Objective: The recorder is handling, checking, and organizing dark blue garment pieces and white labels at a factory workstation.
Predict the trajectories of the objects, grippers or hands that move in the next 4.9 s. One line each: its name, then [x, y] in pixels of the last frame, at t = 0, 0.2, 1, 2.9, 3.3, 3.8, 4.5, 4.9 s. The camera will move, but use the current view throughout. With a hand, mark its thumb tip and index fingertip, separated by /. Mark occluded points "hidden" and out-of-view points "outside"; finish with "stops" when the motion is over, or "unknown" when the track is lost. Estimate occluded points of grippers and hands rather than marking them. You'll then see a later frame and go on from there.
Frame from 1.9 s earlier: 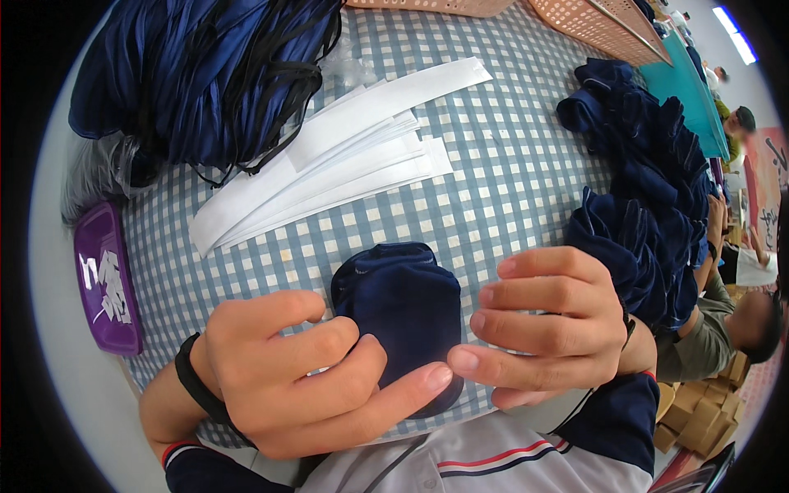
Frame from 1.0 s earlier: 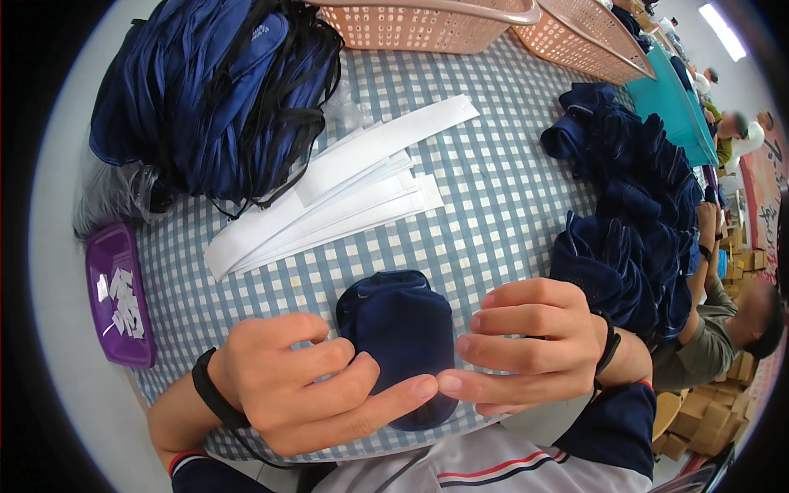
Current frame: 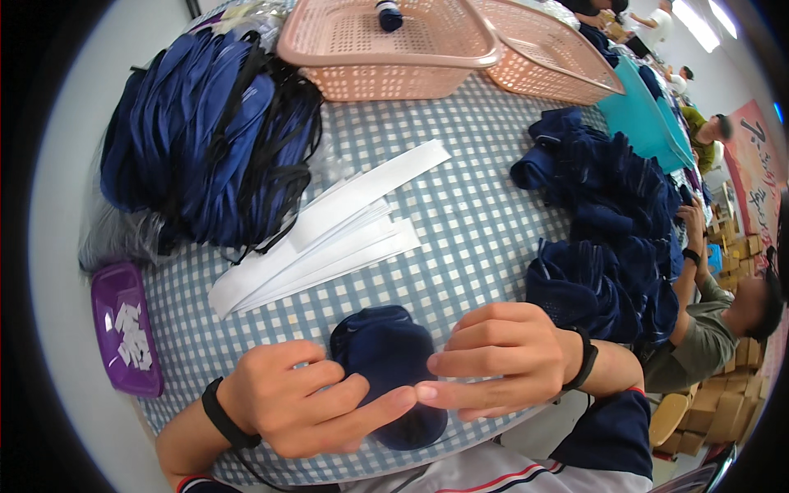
left hand: [350, 414]/[388, 391] [351, 406]/[394, 389] [343, 398]/[398, 389] [338, 395]/[392, 351] [337, 397]/[393, 349] [354, 378]/[391, 354] [319, 369]/[341, 338] [318, 367]/[344, 331]
right hand: [452, 412]/[424, 383] [448, 413]/[420, 383] [446, 415]/[419, 390] [444, 383]/[411, 347] [445, 383]/[416, 346] [443, 384]/[419, 350] [409, 394]/[407, 346] [406, 398]/[401, 349]

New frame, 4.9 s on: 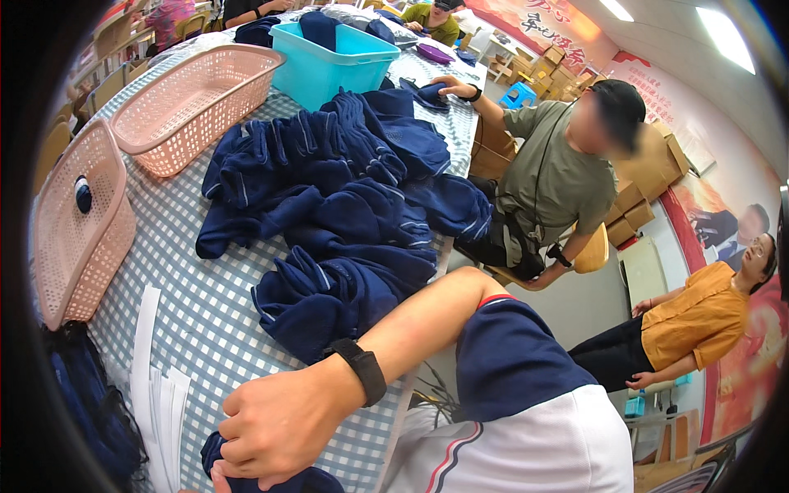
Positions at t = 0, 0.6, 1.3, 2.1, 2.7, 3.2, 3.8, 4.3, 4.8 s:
left hand: outside/[215, 471] outside/[215, 470] outside/[212, 464] outside/[234, 467] outside/[235, 476] outside/[234, 470] outside/[228, 476] outside/[222, 477] outside/[221, 489]
right hand: [277, 488]/[233, 463] [273, 487]/[235, 461] [268, 481]/[243, 456] [272, 469]/[230, 459] [274, 475]/[221, 478] [276, 471]/[218, 476] [276, 484]/[231, 486] [275, 489]/[227, 491] [271, 477]/[218, 469]

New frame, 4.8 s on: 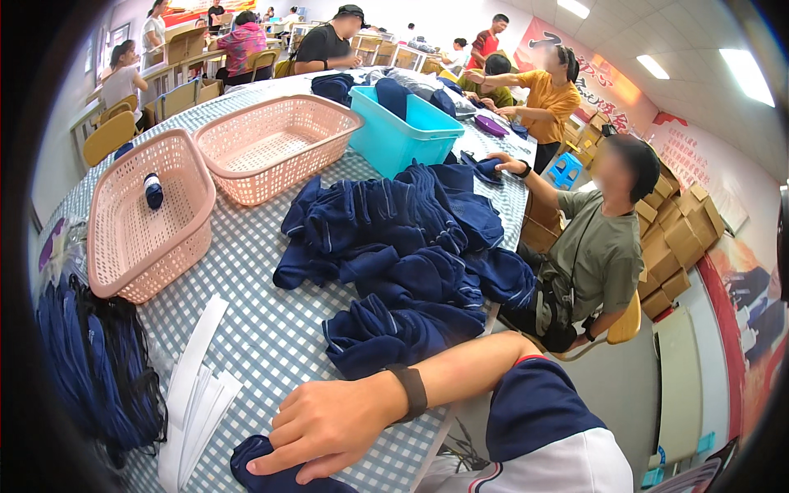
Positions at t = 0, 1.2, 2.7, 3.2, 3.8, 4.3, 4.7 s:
left hand: outside/[240, 485] outside [220, 470]/[213, 480] [210, 462]/[203, 474] stops
right hand: [306, 480]/[256, 463] [306, 481]/[256, 460] [287, 383]/[347, 416] [292, 377]/[351, 412] [298, 385]/[354, 410] [302, 396]/[352, 418] [309, 421]/[351, 429]

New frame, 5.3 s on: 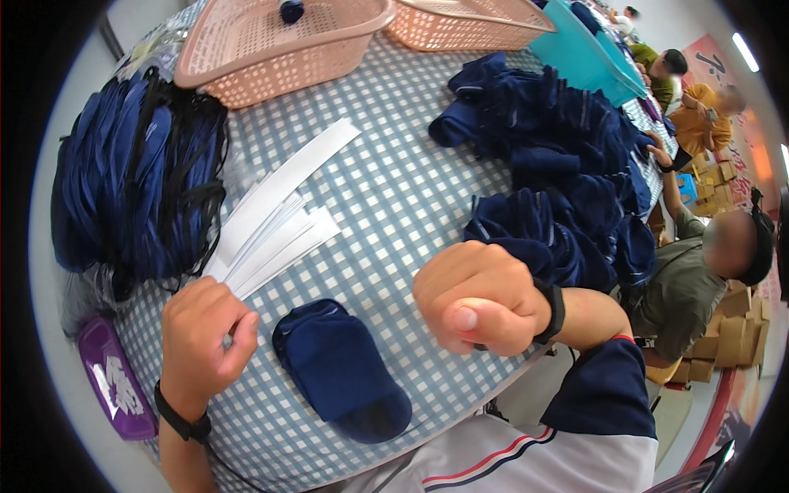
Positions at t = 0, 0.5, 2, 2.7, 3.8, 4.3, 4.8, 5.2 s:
left hand: [246, 317]/[235, 326] [245, 315]/[243, 309] [236, 304]/[239, 303] stops
right hand: [457, 308]/[481, 340] [454, 295]/[480, 335] [455, 288]/[474, 332] [456, 187]/[497, 242] unknown

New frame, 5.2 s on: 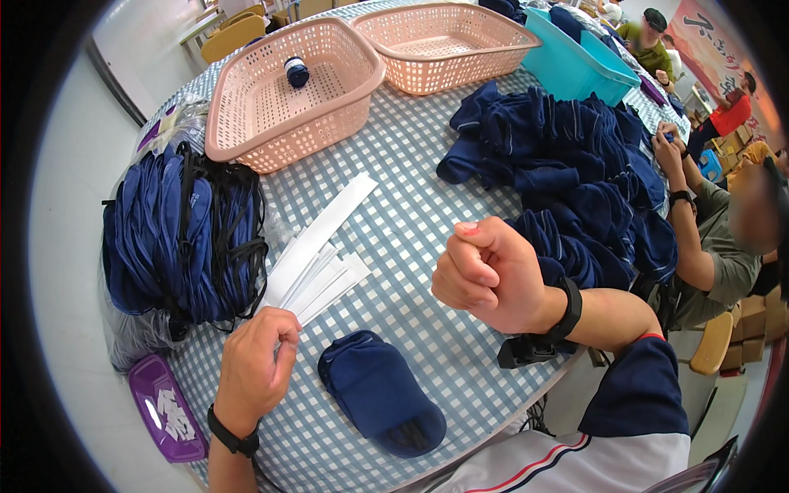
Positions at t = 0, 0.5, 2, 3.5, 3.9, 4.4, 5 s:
left hand: [287, 338]/[289, 337] [289, 344]/[288, 340] [294, 343]/[294, 340] [312, 357]/[298, 365] [299, 351]/[302, 349] [295, 357]/[288, 368] [294, 353]/[287, 369]

